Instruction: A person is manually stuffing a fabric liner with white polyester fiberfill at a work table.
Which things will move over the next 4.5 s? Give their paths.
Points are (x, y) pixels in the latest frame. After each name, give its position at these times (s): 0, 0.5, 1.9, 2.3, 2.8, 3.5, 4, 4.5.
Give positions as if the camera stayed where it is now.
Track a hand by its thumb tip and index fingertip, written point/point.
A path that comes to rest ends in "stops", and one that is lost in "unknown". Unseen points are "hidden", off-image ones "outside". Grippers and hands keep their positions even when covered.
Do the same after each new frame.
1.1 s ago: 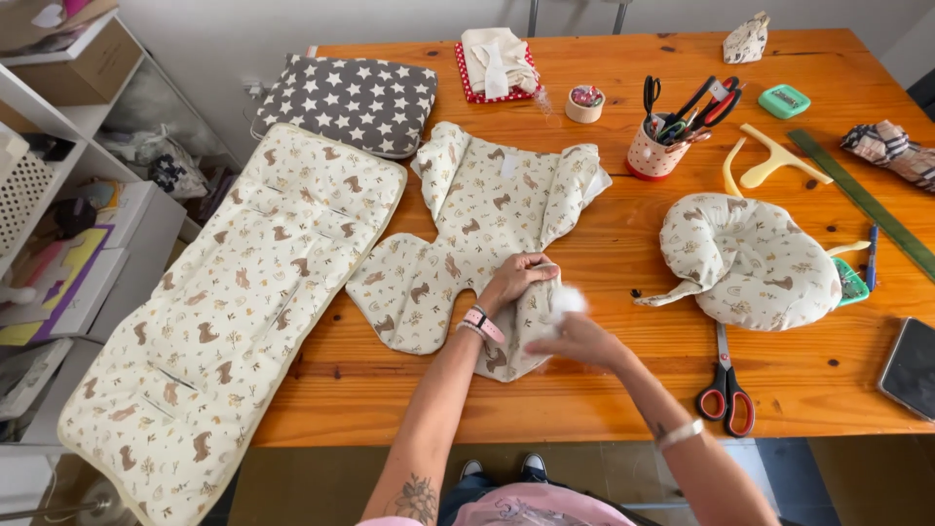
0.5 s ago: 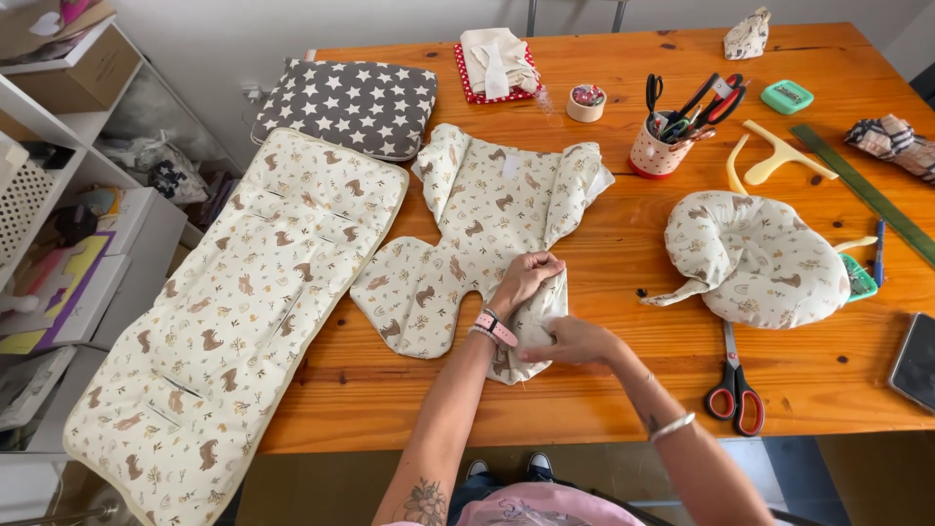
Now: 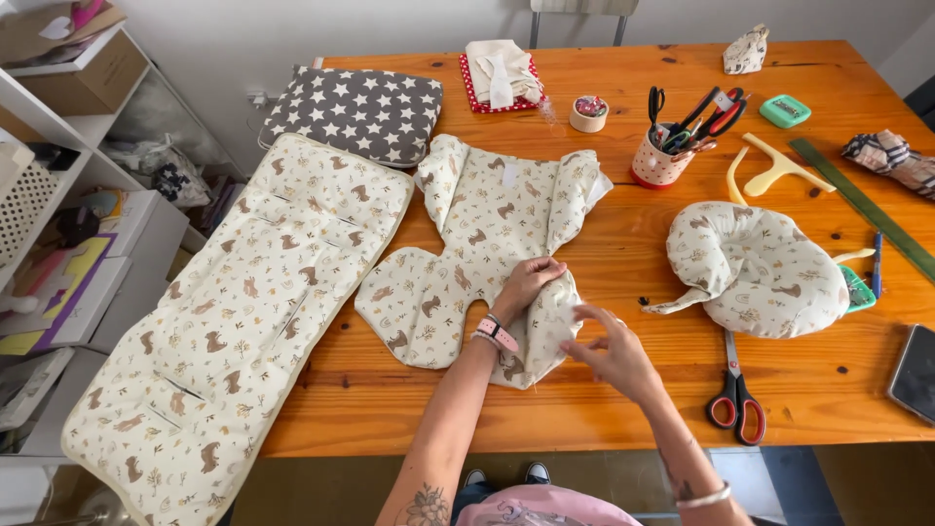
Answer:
left hand: (569, 267)/(567, 275) (578, 279)/(576, 285) (569, 273)/(568, 275) (555, 264)/(551, 262) (552, 345)/(542, 328) (619, 409)/(600, 414) (584, 332)/(580, 328) (665, 493)/(689, 476)
right hand: (559, 352)/(570, 319) (540, 377)/(564, 365) (551, 333)/(564, 336) (555, 313)/(560, 314) (547, 320)/(573, 348) (580, 302)/(588, 301) (710, 396)/(730, 381) (721, 397)/(734, 366)

